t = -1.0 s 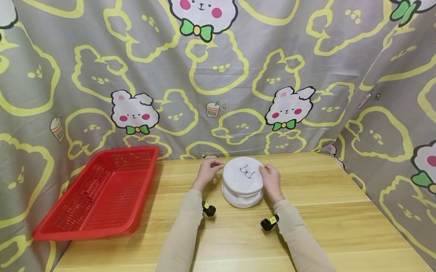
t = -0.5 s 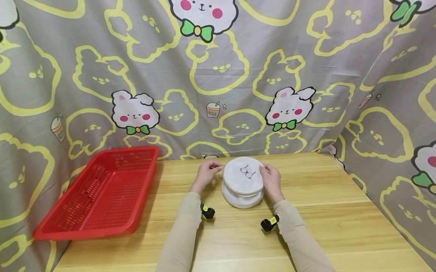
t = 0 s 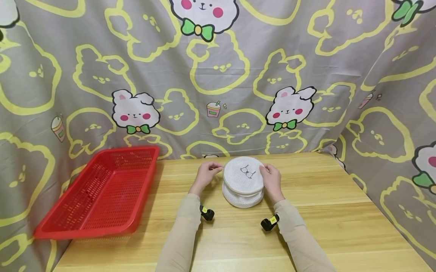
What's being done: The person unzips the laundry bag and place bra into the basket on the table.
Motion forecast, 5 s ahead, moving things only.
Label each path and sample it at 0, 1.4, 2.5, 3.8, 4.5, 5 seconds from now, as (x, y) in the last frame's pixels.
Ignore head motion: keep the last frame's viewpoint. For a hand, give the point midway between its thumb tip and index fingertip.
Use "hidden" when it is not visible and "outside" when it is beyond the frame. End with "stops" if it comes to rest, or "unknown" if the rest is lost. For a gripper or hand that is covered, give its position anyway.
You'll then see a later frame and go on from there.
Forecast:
left hand: (222, 168) (221, 172) (221, 176) (223, 179) stops

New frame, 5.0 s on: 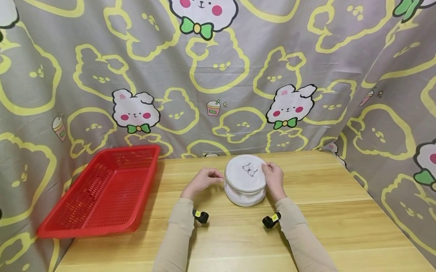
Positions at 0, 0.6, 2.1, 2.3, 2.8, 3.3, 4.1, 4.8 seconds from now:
left hand: (223, 181) (222, 178) (223, 168) (223, 167) (225, 164) (225, 164) (225, 167) (223, 168)

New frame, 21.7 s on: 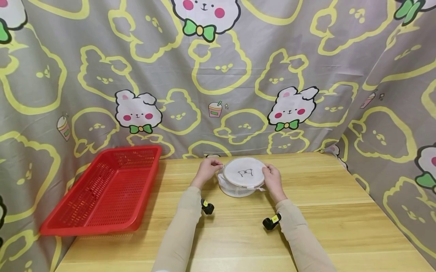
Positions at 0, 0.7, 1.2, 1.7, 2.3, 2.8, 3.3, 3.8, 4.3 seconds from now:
left hand: (223, 167) (222, 169) (221, 171) (221, 172) (221, 174) (222, 175) stops

